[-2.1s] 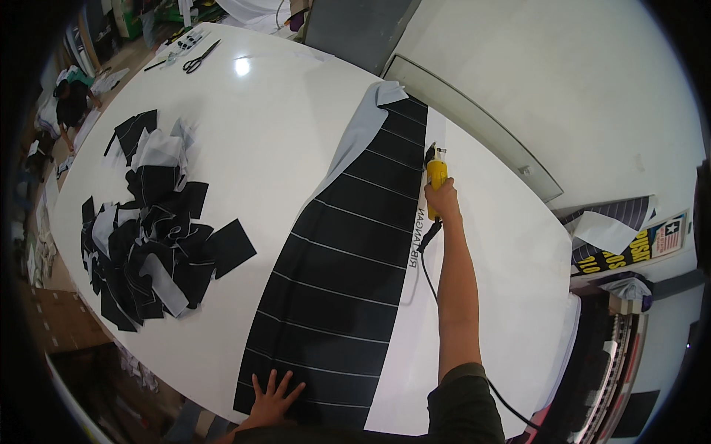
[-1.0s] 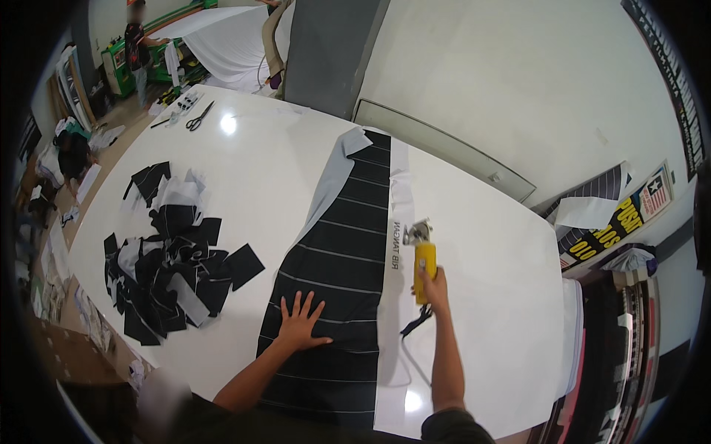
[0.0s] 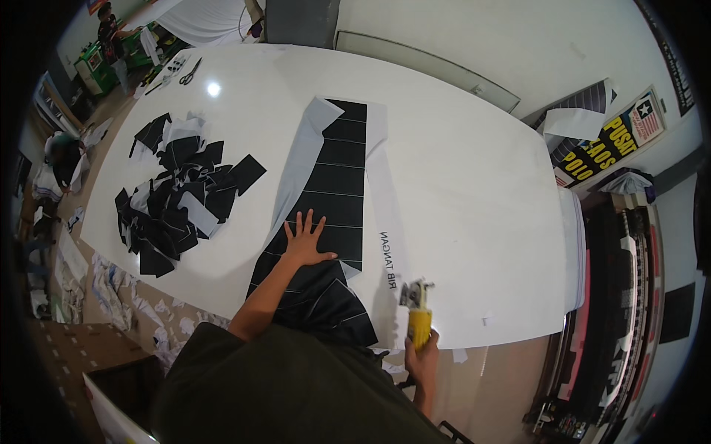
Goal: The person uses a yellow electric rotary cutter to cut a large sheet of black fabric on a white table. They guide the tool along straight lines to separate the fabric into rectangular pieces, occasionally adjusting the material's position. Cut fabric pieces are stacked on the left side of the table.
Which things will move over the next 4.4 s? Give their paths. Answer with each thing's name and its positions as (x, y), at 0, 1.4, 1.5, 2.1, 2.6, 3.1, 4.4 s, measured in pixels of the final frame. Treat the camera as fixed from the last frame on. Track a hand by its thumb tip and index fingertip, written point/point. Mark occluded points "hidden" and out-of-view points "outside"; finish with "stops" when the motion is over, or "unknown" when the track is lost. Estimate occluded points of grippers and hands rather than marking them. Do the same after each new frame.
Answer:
yellow electric rotary cutter: (419, 321) (380, 171) (380, 164) (381, 133) (381, 107) (451, 228) (460, 282)
large black fabric sheet with white lines: (325, 244) (324, 235) (324, 233) (326, 221) (323, 218) (326, 231) (265, 223)
left hand: (336, 259)/(323, 218) (337, 273)/(326, 232) (337, 273)/(326, 231) (338, 275)/(327, 233) (336, 275)/(326, 235) (343, 176)/(332, 164) (271, 195)/(248, 182)
right hand: (409, 340)/(427, 331) (374, 189)/(391, 185) (374, 182)/(390, 179) (376, 145)/(391, 142) (376, 118)/(391, 117) (443, 239)/(454, 239) (452, 294)/(459, 290)

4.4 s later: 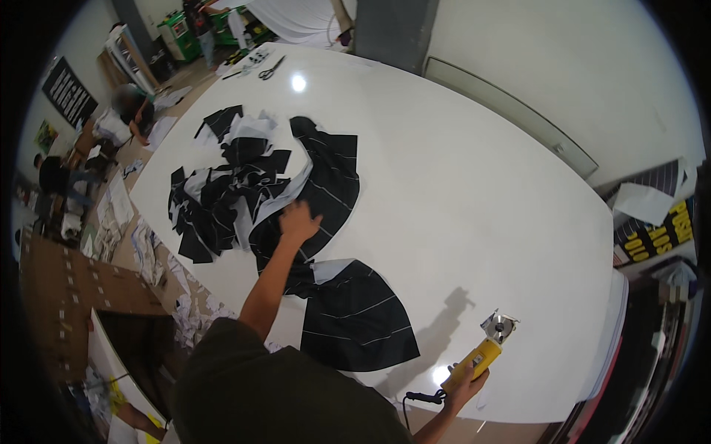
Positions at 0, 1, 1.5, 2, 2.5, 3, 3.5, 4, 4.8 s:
yellow electric rotary cutter: (483, 354) (469, 370) (448, 375) (444, 358) (451, 347) (469, 316) (486, 282) (495, 258) (506, 346)
large black fabric sheet with white lines: (311, 244) (380, 256) (374, 263) (373, 268) (376, 269) (376, 267) (377, 264) (376, 261) (390, 257)
left hand: (324, 219)/(304, 199) (411, 269)/(421, 227) (409, 309)/(435, 266) (404, 313)/(434, 271) (405, 314)/(435, 273) unknown
right hand: (471, 365)/(480, 361) (451, 383)/(469, 382) (431, 389)/(451, 387) (426, 372)/(444, 372) (435, 359)/(453, 359) (454, 329)/(469, 332) (474, 296)/(489, 299) (484, 271)/(498, 274) (498, 349)/(495, 353)

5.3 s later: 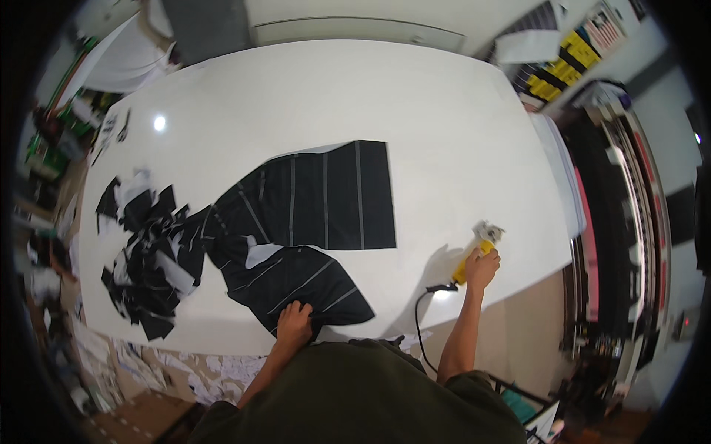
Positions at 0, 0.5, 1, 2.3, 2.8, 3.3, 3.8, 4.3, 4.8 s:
yellow electric rotary cutter: (480, 251) (477, 255) (477, 255) (477, 255) (475, 266) (466, 274) (382, 305) (343, 310) (342, 289)
large black fabric sheet with white lines: (294, 231) (272, 214) (374, 223) (383, 164) (391, 172) (386, 184) (382, 186) (379, 192) (373, 191)
left hand: (310, 321)/(307, 312) (216, 321)/(205, 313) (308, 207)/(284, 193) (316, 222)/(292, 203) (316, 234)/(294, 215) (323, 262)/(305, 240) (306, 237)/(299, 209) (302, 257)/(294, 216) (300, 264)/(293, 217)
right hand: (474, 246)/(487, 249) (395, 169)/(395, 153) (465, 161)/(472, 151) (508, 223)/(530, 228) (430, 232)/(454, 225) (411, 262)/(423, 257) (383, 326)/(399, 314) (345, 330)/(364, 314) (347, 310)/(365, 291)

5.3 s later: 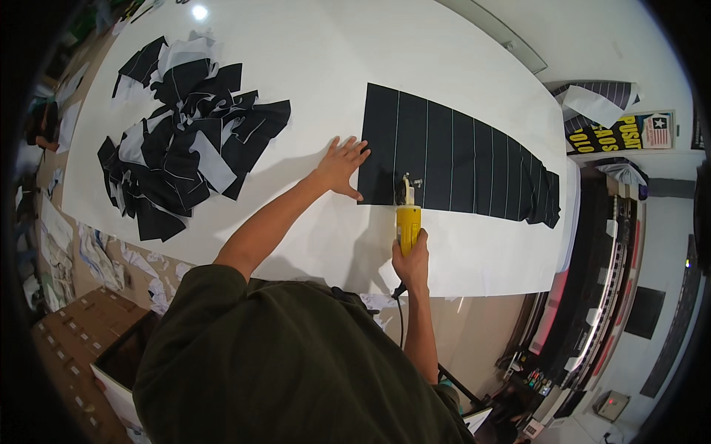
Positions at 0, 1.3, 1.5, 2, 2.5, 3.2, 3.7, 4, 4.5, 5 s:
yellow electric rotary cutter: (408, 220) (415, 138) (416, 130) (417, 117) (427, 106) (432, 267) (428, 242) (430, 232) (436, 194) (440, 157)
large black fabric sheet with white lines: (455, 159) (455, 156) (456, 156) (456, 155) (483, 166) (483, 170) (483, 171) (480, 168) (478, 167) (476, 163)
black rectangular fabric strip: hidden hidden hidden hidden (380, 143) (275, 128) stops
left hand: (358, 200)/(366, 151) (360, 202)/(368, 153) (360, 203)/(368, 155) (361, 203)/(369, 155) (354, 198)/(361, 149) (395, 207)/(401, 159) (388, 211)/(398, 160) stops
right hand: (399, 242)/(420, 230) (406, 157)/(425, 151) (406, 148)/(426, 142) (407, 135)/(427, 130) (417, 120)/(435, 118) (427, 287)/(445, 275) (423, 262)/(442, 249) (424, 252)/(443, 239) (430, 215)/(446, 207) (434, 176)/(449, 170)

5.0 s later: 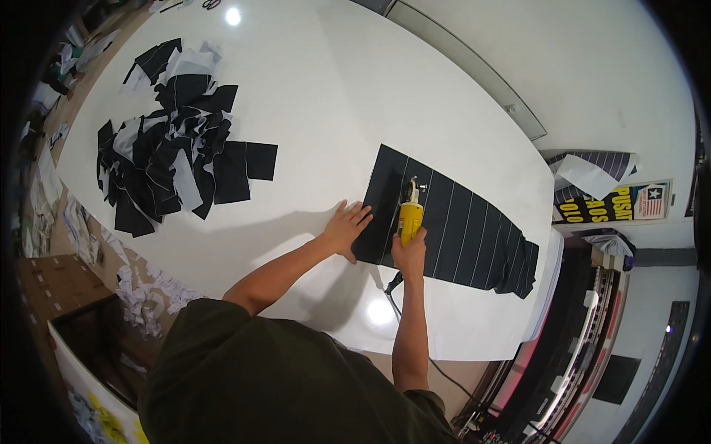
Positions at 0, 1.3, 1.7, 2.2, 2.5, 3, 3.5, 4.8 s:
yellow electric rotary cutter: (410, 216) (437, 278) (381, 329) (373, 308) (376, 300) (389, 265) (402, 225) (433, 224)
large black fabric sheet with white lines: (444, 228) (469, 238) (451, 245) (439, 242) (439, 241) (438, 238) (437, 235) (460, 250)
left hand: (351, 263)/(369, 216) (359, 214)/(361, 185) (349, 262)/(368, 218) (341, 263)/(360, 215) unknown
right hand: (398, 235)/(416, 231) (422, 294)/(440, 288) (370, 345)/(391, 336) (358, 324)/(375, 320) (360, 316)/(380, 311) (375, 283)/(393, 278) (388, 243)/(406, 240) (417, 238)/(433, 237)

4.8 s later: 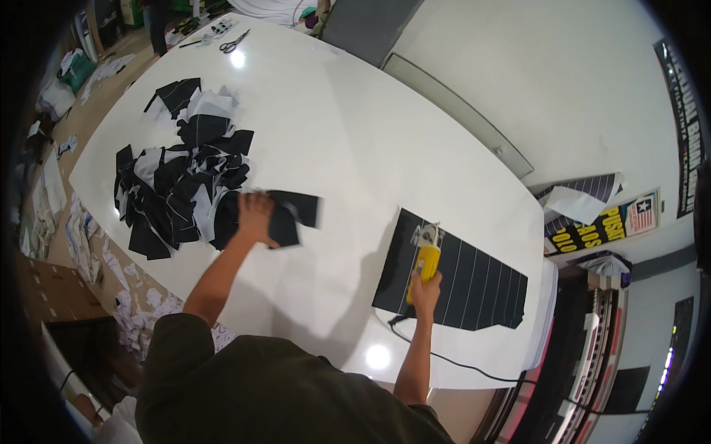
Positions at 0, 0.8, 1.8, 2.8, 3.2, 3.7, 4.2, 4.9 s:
yellow electric rotary cutter: (428, 259) (373, 356) (387, 312) (405, 250) (411, 232) (428, 278) (392, 361) (377, 345)
large black fabric sheet with white lines: (453, 280) hidden (433, 274) (430, 270) (448, 279) (448, 279) (447, 284) hidden
black rectangular fabric strip: (272, 220) (255, 215) (255, 215) (255, 215) (255, 215) hidden hidden hidden
black rectangular fabric strip: hidden hidden hidden hidden (373, 252) (265, 203) (273, 194) (273, 194)
right hand: (413, 271)/(429, 270) (361, 373)/(381, 365) (374, 328)/(393, 322) (394, 265)/(411, 262) (399, 246)/(417, 243) (416, 292)/(430, 290) (379, 376)/(401, 370) (364, 361)/(386, 353)

